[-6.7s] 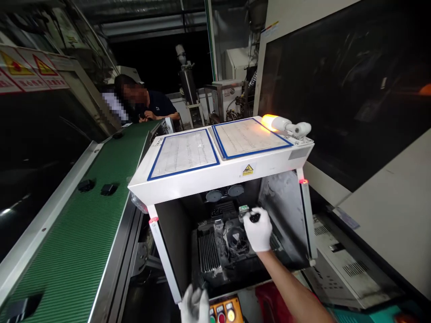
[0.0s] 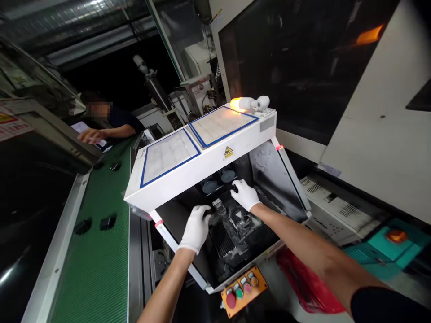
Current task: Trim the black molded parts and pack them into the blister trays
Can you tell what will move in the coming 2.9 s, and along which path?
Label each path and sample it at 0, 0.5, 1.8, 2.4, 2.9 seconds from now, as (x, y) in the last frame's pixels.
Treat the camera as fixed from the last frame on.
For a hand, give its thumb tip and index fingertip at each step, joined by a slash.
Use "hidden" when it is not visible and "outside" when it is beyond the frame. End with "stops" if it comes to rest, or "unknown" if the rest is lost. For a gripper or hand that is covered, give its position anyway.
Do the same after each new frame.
black molded part: (207, 214) (218, 198) hidden hidden hidden
left hand: (207, 215)/(211, 209) (217, 200)/(220, 194) (227, 205)/(222, 190) outside unknown
right hand: (232, 190)/(234, 184) (232, 189)/(234, 184) (237, 203)/(236, 186) (262, 316)/(247, 295) (266, 314)/(255, 296)

